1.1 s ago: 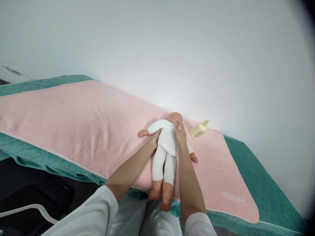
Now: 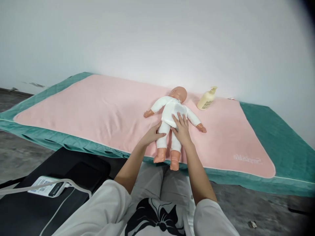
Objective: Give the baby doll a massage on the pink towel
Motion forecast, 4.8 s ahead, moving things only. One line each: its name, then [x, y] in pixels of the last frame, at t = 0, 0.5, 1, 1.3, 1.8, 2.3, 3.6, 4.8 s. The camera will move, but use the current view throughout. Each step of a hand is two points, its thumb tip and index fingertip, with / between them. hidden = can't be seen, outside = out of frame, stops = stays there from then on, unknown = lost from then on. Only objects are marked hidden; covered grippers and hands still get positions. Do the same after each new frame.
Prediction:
left hand: [167, 134]/[167, 121] [168, 114]/[170, 113] [175, 112]/[174, 116] [174, 115]/[172, 120] [174, 114]/[172, 119] [174, 114]/[175, 116] [173, 115]/[175, 110] [175, 110]/[175, 105]
right hand: [173, 127]/[172, 115] [185, 116]/[180, 114] [186, 116]/[180, 119] [181, 118]/[177, 122] [180, 116]/[175, 120] [182, 112]/[176, 117] [181, 114]/[177, 111] [179, 109]/[175, 107]

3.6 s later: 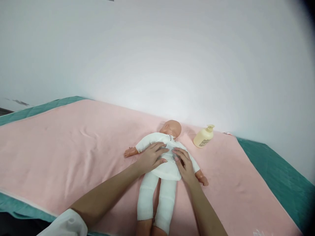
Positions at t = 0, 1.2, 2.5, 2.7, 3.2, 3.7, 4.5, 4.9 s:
left hand: [167, 161]/[170, 151] [169, 153]/[170, 145] [169, 148]/[170, 141] [169, 149]/[170, 141] [162, 155]/[162, 161] [168, 166]/[160, 172] [168, 160]/[165, 166] [168, 159]/[168, 162]
right hand: [177, 157]/[172, 152] [174, 151]/[170, 146] [171, 151]/[170, 142] [172, 151]/[170, 142] [178, 167]/[171, 167] [169, 171]/[166, 176] [170, 166]/[166, 168] [174, 164]/[169, 161]

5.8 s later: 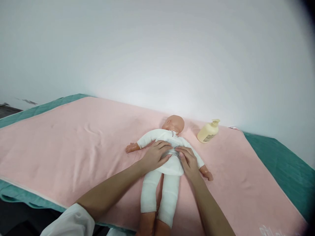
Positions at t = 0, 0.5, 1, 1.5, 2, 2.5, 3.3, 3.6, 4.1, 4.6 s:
left hand: [171, 155]/[175, 148] [172, 154]/[174, 144] [173, 153]/[173, 145] [172, 149]/[173, 141] [172, 148]/[172, 138] [167, 146]/[171, 142] [169, 157]/[165, 162] [168, 156]/[167, 160] [169, 153]/[168, 158] [169, 151]/[168, 157]
right hand: [181, 154]/[175, 150] [179, 153]/[176, 145] [175, 153]/[172, 145] [176, 151]/[173, 143] [175, 151]/[173, 140] [181, 152]/[178, 144] [173, 164]/[167, 167] [178, 160]/[171, 161] [177, 159]/[171, 161] [178, 156]/[171, 158]

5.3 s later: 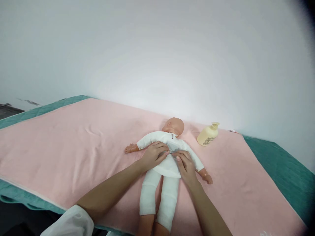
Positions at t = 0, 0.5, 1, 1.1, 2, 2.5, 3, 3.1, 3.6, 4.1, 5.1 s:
left hand: [169, 153]/[171, 154] [169, 152]/[171, 151] [169, 153]/[172, 150] [169, 153]/[172, 151] [169, 153]/[173, 149] [169, 153]/[172, 149] [168, 154]/[172, 149] [168, 154]/[172, 149] [168, 154]/[172, 149] [169, 161]/[167, 165] [167, 161]/[165, 166]
right hand: [178, 158]/[172, 155] [178, 157]/[173, 153] [178, 156]/[173, 152] [178, 157]/[173, 152] [177, 156]/[174, 151] [177, 156]/[174, 151] [177, 156]/[174, 150] [177, 156]/[174, 150] [177, 156]/[175, 151] [176, 164]/[170, 167] [178, 164]/[171, 166]

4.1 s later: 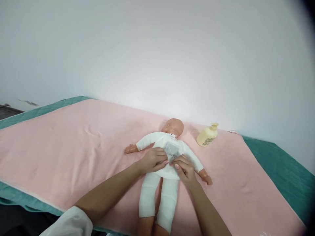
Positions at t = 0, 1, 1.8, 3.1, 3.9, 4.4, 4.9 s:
left hand: [168, 162]/[166, 166] [167, 162]/[164, 167] [170, 159]/[169, 161] [169, 157]/[171, 154] [170, 156]/[172, 151] [169, 156]/[172, 149] [170, 156]/[172, 148]
right hand: [176, 165]/[170, 167] [178, 165]/[171, 167] [175, 161]/[169, 161] [177, 158]/[172, 154] [176, 157]/[172, 152] stops

